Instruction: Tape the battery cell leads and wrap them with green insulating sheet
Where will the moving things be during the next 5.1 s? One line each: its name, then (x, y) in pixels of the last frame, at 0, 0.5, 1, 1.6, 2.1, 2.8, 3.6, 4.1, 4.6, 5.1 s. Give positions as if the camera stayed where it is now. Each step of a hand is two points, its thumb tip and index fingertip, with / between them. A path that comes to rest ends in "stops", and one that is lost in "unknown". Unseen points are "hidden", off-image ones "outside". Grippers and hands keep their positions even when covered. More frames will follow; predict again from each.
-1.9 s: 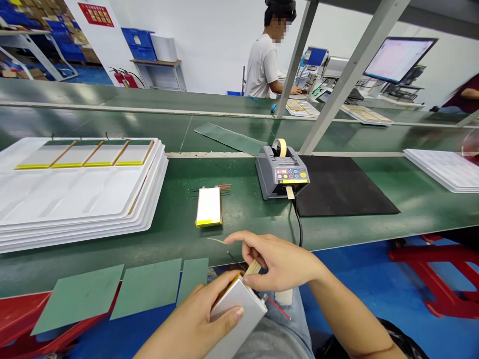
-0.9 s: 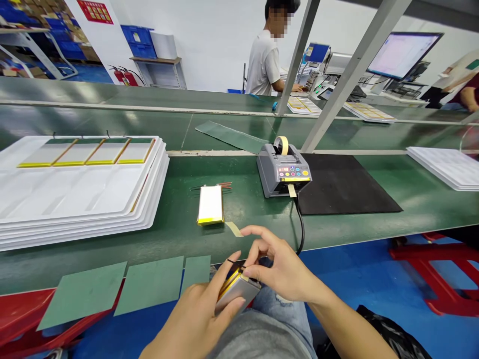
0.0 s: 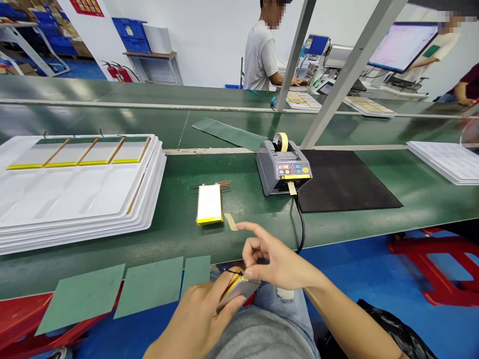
silver battery cell pack: (237, 291) (214, 323) (215, 326) (213, 304) (223, 293) (223, 303) (201, 348) (183, 349) (183, 348) outside
green insulating sheet: (197, 272) (197, 272) (197, 272) (197, 272) (197, 272) (197, 272) (197, 272) (197, 272) (197, 272) (164, 301)
beige tape strip: (244, 276) (229, 272) (233, 276) (219, 262) (228, 278) (229, 295) (200, 300) hidden hidden hidden
beige tape strip: (231, 221) (260, 297) (256, 290) (244, 260) (245, 274) (245, 281) (221, 301) hidden hidden hidden
left hand: (239, 298)/(243, 277) (231, 299)/(240, 280) (234, 301)/(242, 282) (221, 284)/(222, 265) (225, 299)/(227, 274) (225, 309)/(226, 285) (206, 318)/(205, 302) (197, 308)/(198, 307) (197, 305)/(198, 306) (183, 309)/(192, 314)
right hand: (242, 281)/(236, 230) (257, 287)/(265, 280) (253, 302)/(261, 283) (248, 273)/(245, 245) (244, 273)/(244, 275) (246, 284)/(251, 289) (215, 328)/(222, 303) (202, 307)/(209, 295) (204, 289)/(208, 293) (195, 304)/(211, 299)

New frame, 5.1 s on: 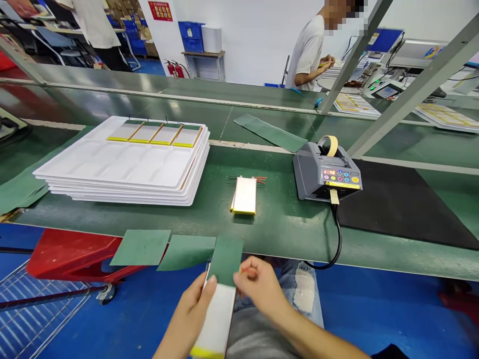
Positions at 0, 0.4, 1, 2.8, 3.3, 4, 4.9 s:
silver battery cell pack: (215, 319) (226, 288) (241, 313) (88, 122) (83, 126) (106, 124) (106, 124)
silver battery cell pack: (245, 195) (245, 195) (245, 195) hidden hidden (245, 190) (253, 239)
green insulating sheet: (225, 261) (246, 273) (256, 291) (95, 112) hidden hidden hidden
beige tape strip: (334, 196) (334, 196) (334, 196) (334, 196) (334, 196) (334, 196) (376, 186)
left hand: (219, 277)/(223, 285) (230, 290)/(231, 252) (253, 301)/(252, 279) (96, 111)/(88, 108) (106, 119)/(96, 114) (259, 189)/(243, 170) unknown
right hand: (230, 276)/(241, 278) (259, 257)/(267, 257) (245, 285)/(254, 288) unknown

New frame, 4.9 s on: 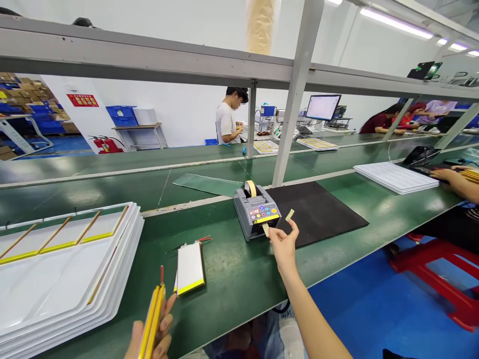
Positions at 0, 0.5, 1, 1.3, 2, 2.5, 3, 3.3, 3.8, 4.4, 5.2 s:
silver battery cell pack: (200, 329) outside outside outside outside outside outside outside outside outside outside
beige tape strip: (266, 230) (225, 325) (233, 337) (225, 334) (220, 351) outside outside (222, 352) outside (206, 351) outside
beige tape strip: (290, 214) (211, 268) (194, 301) (202, 286) (213, 281) (208, 287) (205, 291) (209, 277) outside (231, 353) (223, 358)
right hand: (273, 227)/(288, 219) (234, 317)/(220, 276) (235, 347)/(204, 306) (228, 350)/(207, 291) (225, 356)/(218, 292) (225, 353)/(216, 296) outside/(211, 302) (225, 339)/(218, 285) outside/(242, 358) outside/(229, 342) outside

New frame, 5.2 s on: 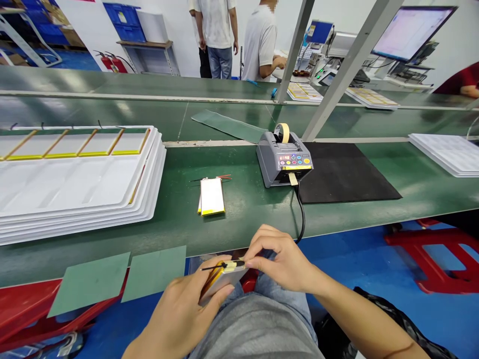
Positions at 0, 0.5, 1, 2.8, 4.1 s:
silver battery cell pack: (222, 280) (220, 281) (221, 281) (151, 334) (171, 339)
green insulating sheet: hidden hidden hidden (159, 275) (179, 301)
left hand: (227, 287)/(229, 260) (224, 289)/(224, 264) (225, 288)/(226, 264) (166, 288)/(164, 307) (192, 299)/(194, 290)

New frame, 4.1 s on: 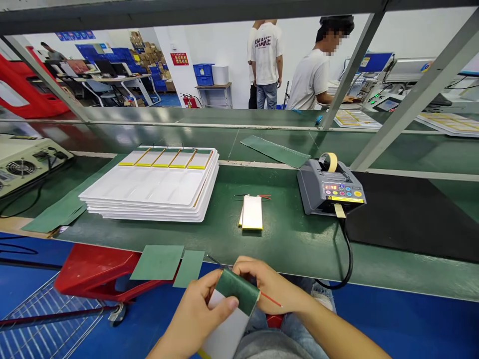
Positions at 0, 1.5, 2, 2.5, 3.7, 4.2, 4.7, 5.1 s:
silver battery cell pack: (228, 321) (78, 180) (92, 186) (113, 173) (113, 173) (113, 173) hidden hidden
silver battery cell pack: (253, 212) (253, 212) (253, 212) (253, 212) hidden (266, 288) (274, 323) (274, 322)
green insulating sheet: (238, 291) (92, 167) (103, 173) (103, 164) hidden hidden hidden hidden
beige tape strip: hidden hidden hidden hidden (338, 206) (307, 259) (305, 279) (300, 276)
beige tape strip: (339, 210) (339, 210) (339, 210) (339, 210) (381, 197) (321, 211) (278, 229) (276, 229)
left hand: (238, 298)/(238, 292) (94, 165)/(89, 161) (105, 174)/(98, 172) (220, 194)/(219, 183) unknown

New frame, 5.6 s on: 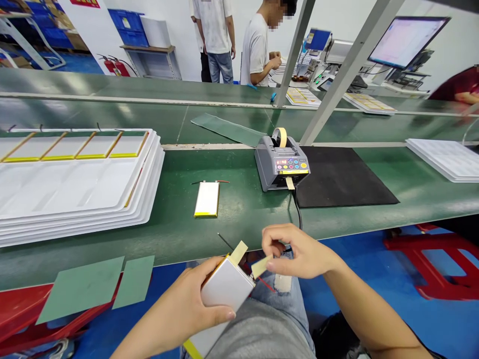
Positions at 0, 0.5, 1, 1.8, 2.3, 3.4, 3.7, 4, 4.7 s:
silver battery cell pack: (221, 304) (219, 307) (220, 289) (229, 283) (224, 290) (225, 280) (223, 282) (220, 283) (224, 291)
beige tape strip: (239, 252) (239, 255) (231, 248) (234, 267) (237, 278) (229, 267) (228, 268) (224, 271) (230, 286)
beige tape strip: (261, 266) (257, 275) (249, 257) hidden hidden (248, 259) (245, 264) (242, 265) (244, 276)
left hand: (233, 311)/(236, 270) (230, 315)/(236, 266) (227, 295)/(226, 265) (233, 293)/(229, 270) (230, 296)/(230, 262) (230, 288)/(226, 260) (229, 290)/(225, 263) (225, 291)/(221, 264) (224, 300)/(225, 275)
right hand: (265, 265)/(275, 262) (257, 286)/(264, 266) (249, 261)/(247, 237) (235, 268)/(238, 270) (235, 283)/(245, 284) (250, 267)/(245, 257) (244, 267)/(245, 270) (241, 269)/(243, 268) (242, 280)/(248, 276)

